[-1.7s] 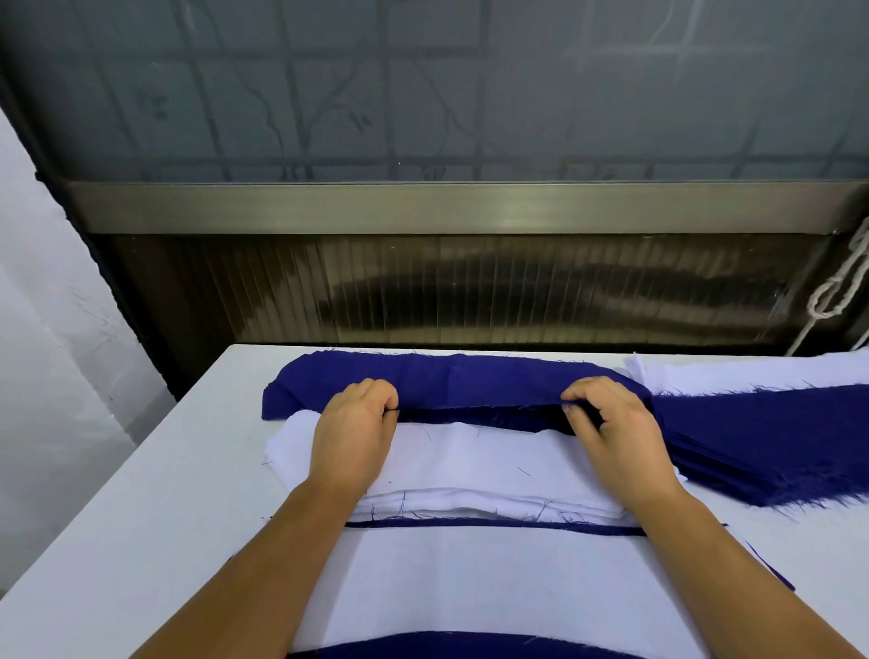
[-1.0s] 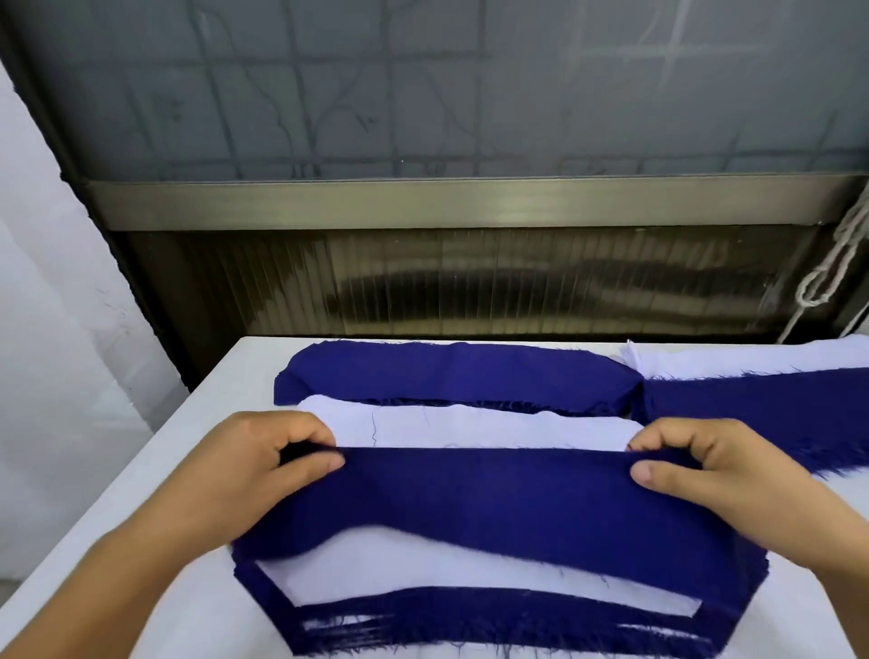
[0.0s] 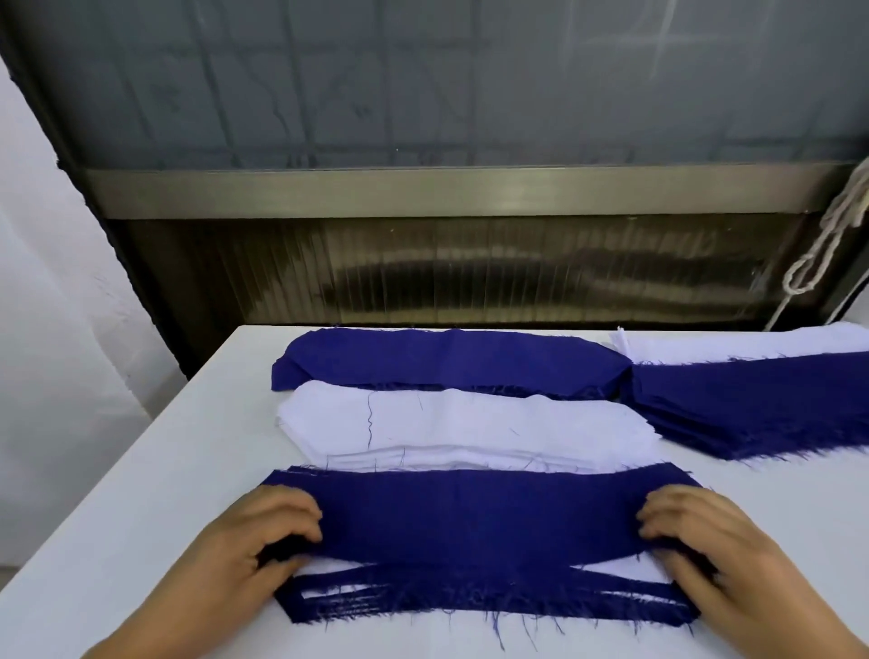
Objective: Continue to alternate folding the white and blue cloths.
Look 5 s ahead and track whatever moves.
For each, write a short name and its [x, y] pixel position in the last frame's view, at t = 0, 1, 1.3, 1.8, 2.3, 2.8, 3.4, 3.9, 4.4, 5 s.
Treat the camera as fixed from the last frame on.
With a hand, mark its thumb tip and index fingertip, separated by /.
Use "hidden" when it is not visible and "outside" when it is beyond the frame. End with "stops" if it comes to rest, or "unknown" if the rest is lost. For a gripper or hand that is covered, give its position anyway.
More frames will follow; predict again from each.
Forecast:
blue cloth piece: [482, 519] [487, 526] [486, 528] [484, 539] [484, 539] [484, 539] [484, 539] [484, 539] hidden hidden
blue cloth piece: [454, 359] [454, 359] [454, 359] [454, 359] [456, 349] [457, 347] [472, 430] [486, 486] [486, 519] [492, 521]
left hand: [309, 563]/[320, 554] [386, 528]/[370, 532] [344, 487]/[321, 500] [399, 379]/[402, 348] [398, 373]/[404, 358] [370, 385]/[392, 374] [359, 436]/[363, 443] [351, 447]/[332, 458] [338, 531]/[333, 520] [335, 543]/[339, 540]
right hand: [652, 526]/[638, 536] [586, 517]/[607, 529] [620, 485]/[651, 505] [538, 394]/[531, 371] [549, 379]/[541, 375] [556, 377]/[543, 370] [598, 431]/[590, 433] [631, 444]/[624, 451] [656, 529]/[636, 535] [659, 541]/[642, 552]

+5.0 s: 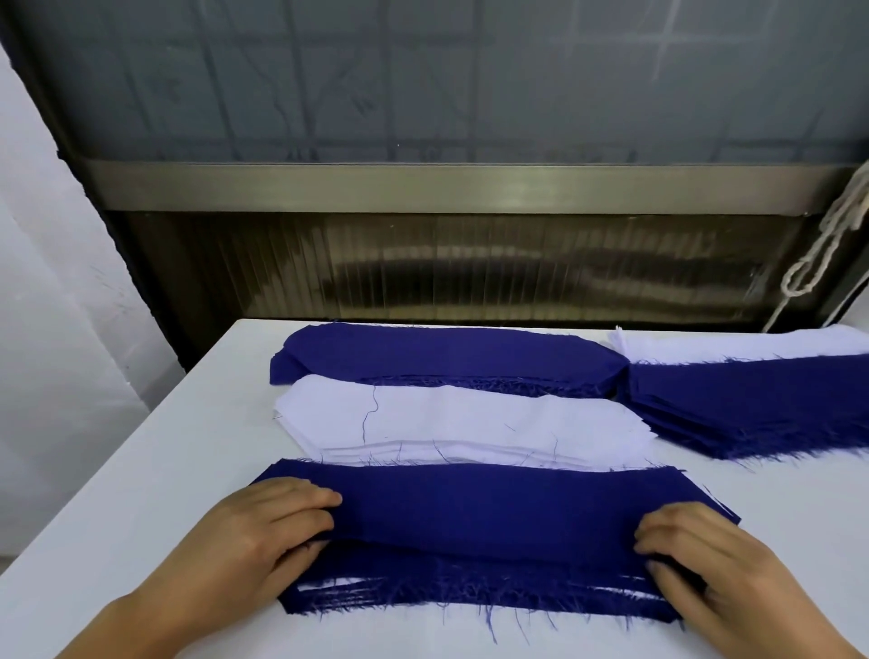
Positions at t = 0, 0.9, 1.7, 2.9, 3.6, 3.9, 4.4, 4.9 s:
blue cloth piece: [485, 512] [484, 524] [478, 568] stops
white cloth piece: [464, 417] [464, 417] [468, 416] [476, 429] [479, 481] [477, 518] [472, 519] [470, 519]
left hand: [330, 535]/[334, 533] [371, 535]/[394, 467] [400, 437]/[405, 404] [342, 424]/[355, 415] [331, 495]/[334, 491] [332, 538]/[346, 532] [259, 512]/[315, 506] [230, 484]/[276, 483]
right hand: [651, 538]/[634, 549] [586, 494]/[622, 516] [555, 441]/[545, 441] [613, 419]/[600, 412] [644, 488]/[632, 499] [644, 525]/[623, 534] [626, 550]/[619, 556] [609, 549]/[629, 558]

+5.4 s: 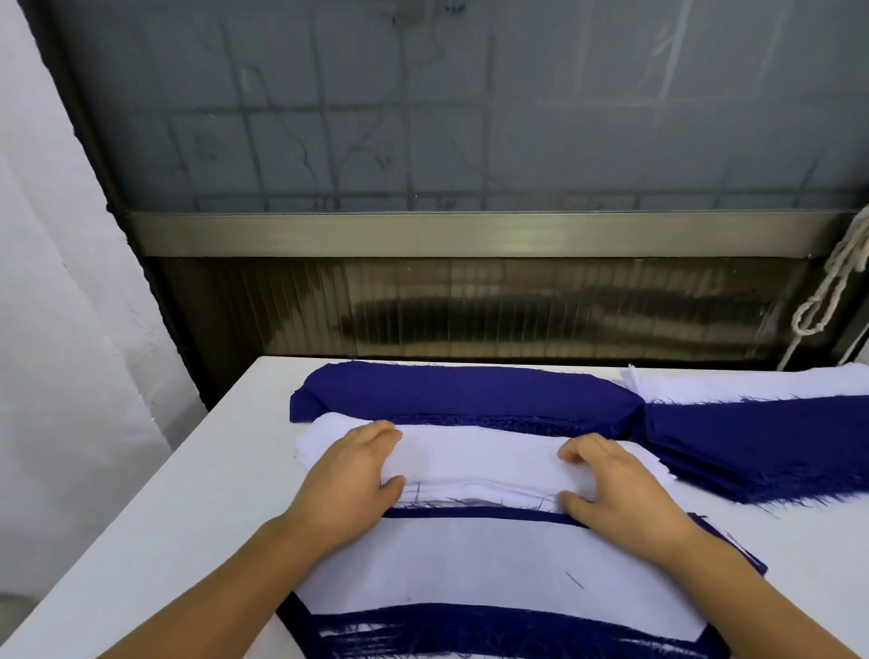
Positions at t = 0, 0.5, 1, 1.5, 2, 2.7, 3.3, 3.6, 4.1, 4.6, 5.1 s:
white cloth piece: [482, 457] [480, 457] [481, 457] [481, 454] [478, 455] [482, 458] [494, 570] [499, 472] [498, 561] stops
left hand: [403, 466]/[403, 420] [390, 495]/[391, 463] [400, 499]/[392, 477] [373, 486]/[384, 478] [369, 466]/[379, 473] [362, 475]/[377, 466] [356, 531]/[360, 532] [339, 468]/[352, 470] [338, 576]/[357, 569] [349, 571]/[353, 571] [340, 569]/[327, 579]
right hand: [558, 492]/[555, 455] [576, 477]/[570, 483] [579, 480]/[572, 483] [583, 480]/[572, 481] [589, 470]/[576, 469] [591, 466]/[580, 460] [637, 554]/[637, 556] [667, 472]/[656, 479] [660, 577]/[639, 577] [653, 604]/[634, 593] [678, 616]/[663, 594]

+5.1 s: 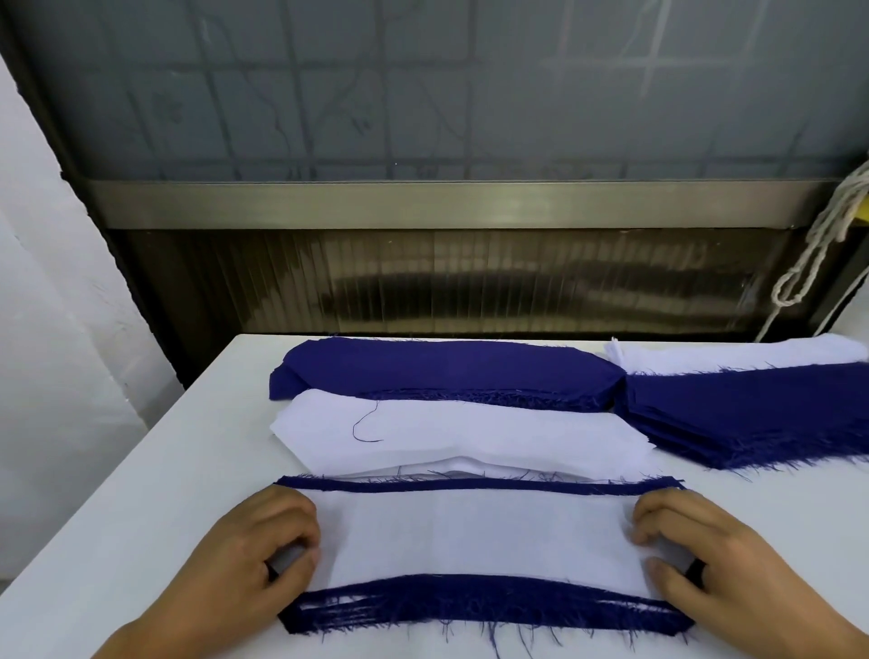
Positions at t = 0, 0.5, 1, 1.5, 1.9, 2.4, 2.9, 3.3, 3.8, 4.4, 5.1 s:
blue cloth piece: [448, 365] [448, 365] [450, 363] [451, 364] [453, 361] [460, 449] [474, 420] [480, 520] [480, 527] [477, 534] [481, 536]
left hand: [320, 543]/[307, 553] [386, 394]/[391, 372] [370, 392]/[385, 368] [369, 404]/[374, 402] [361, 393]/[370, 386] [324, 422]/[335, 420] [308, 416]/[316, 415] [317, 542]/[324, 541] [314, 548]/[319, 545] [318, 563]/[318, 567] [375, 515]/[346, 524]
right hand: [654, 577]/[640, 556] [549, 393]/[544, 368] [545, 380]/[538, 375] [548, 389]/[542, 387] [549, 380]/[542, 381] [599, 425]/[587, 420] [650, 416]/[641, 411] [651, 537]/[637, 552] [655, 565]/[644, 563] [646, 570]/[643, 573] [596, 525]/[621, 536]

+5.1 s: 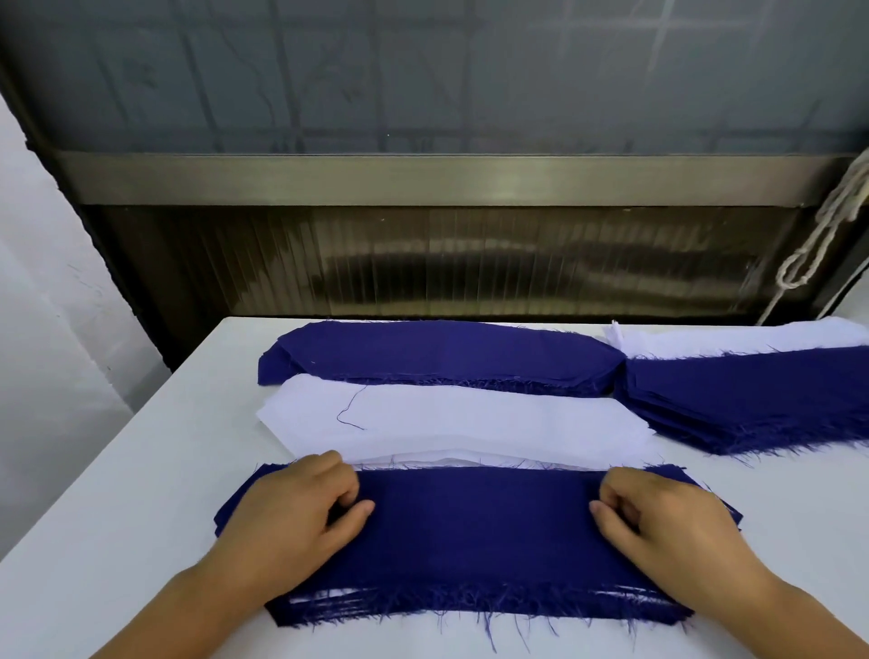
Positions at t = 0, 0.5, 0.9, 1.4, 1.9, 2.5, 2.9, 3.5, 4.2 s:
blue cloth piece: [444, 351] [444, 351] [444, 351] [445, 346] [447, 348] [449, 348] [445, 383] [470, 534] [453, 369]
white cloth piece: [458, 419] [458, 419] [458, 419] [458, 419] [458, 419] [458, 419] [458, 419] [405, 478] [457, 429]
left hand: [367, 505]/[337, 515] [384, 380]/[389, 354] [380, 374]/[385, 349] [377, 374]/[388, 342] [384, 383]/[411, 362] [389, 385]/[396, 377] [364, 387]/[376, 375] [330, 557]/[312, 546] [267, 394]/[279, 377]
right hand: [595, 514]/[621, 525] [538, 380]/[534, 358] [550, 371]/[538, 363] [548, 374]/[545, 375] [546, 375]/[540, 370] [550, 364]/[547, 363] [535, 418]/[536, 404] [621, 568]/[614, 553] [635, 386]/[624, 386]

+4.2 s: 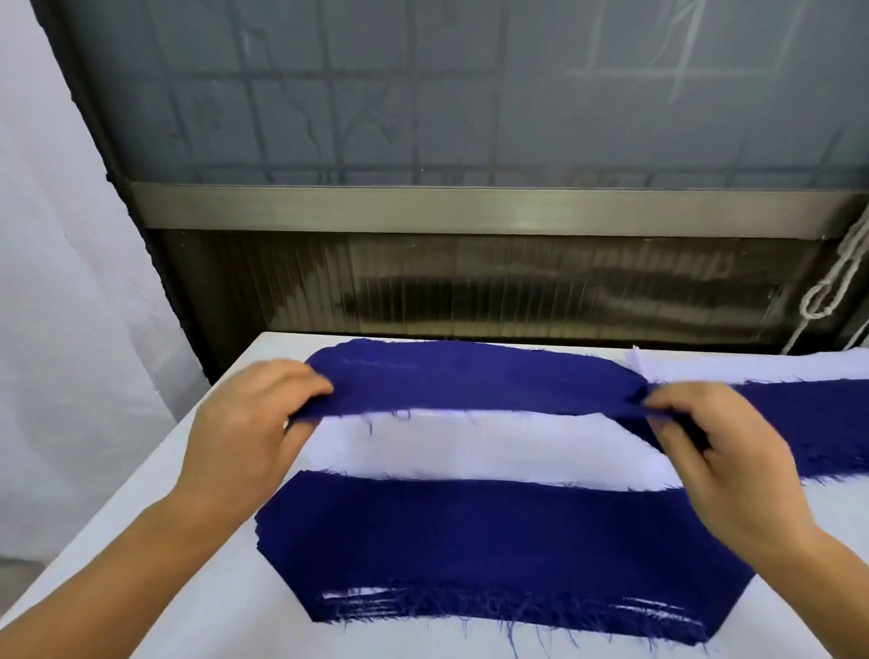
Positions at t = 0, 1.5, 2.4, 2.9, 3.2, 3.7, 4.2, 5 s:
blue cloth piece: [482, 385] [500, 530] stops
white cloth piece: [482, 444] [482, 444] [486, 441] [483, 437] [484, 437] [481, 437] [495, 485] [506, 523]
left hand: [311, 403]/[322, 388] [353, 583]/[375, 530] [446, 450]/[453, 417] [455, 468]/[434, 405] [441, 463]/[443, 433] [371, 441]/[387, 424] [343, 473]/[366, 472] [325, 540]/[361, 519]
right hand: [654, 407]/[643, 406] [661, 579]/[674, 579] [552, 448]/[548, 438] [562, 465]/[554, 438] [570, 456]/[562, 458] [590, 456]/[576, 454] [633, 497]/[624, 491] [673, 553]/[650, 557]

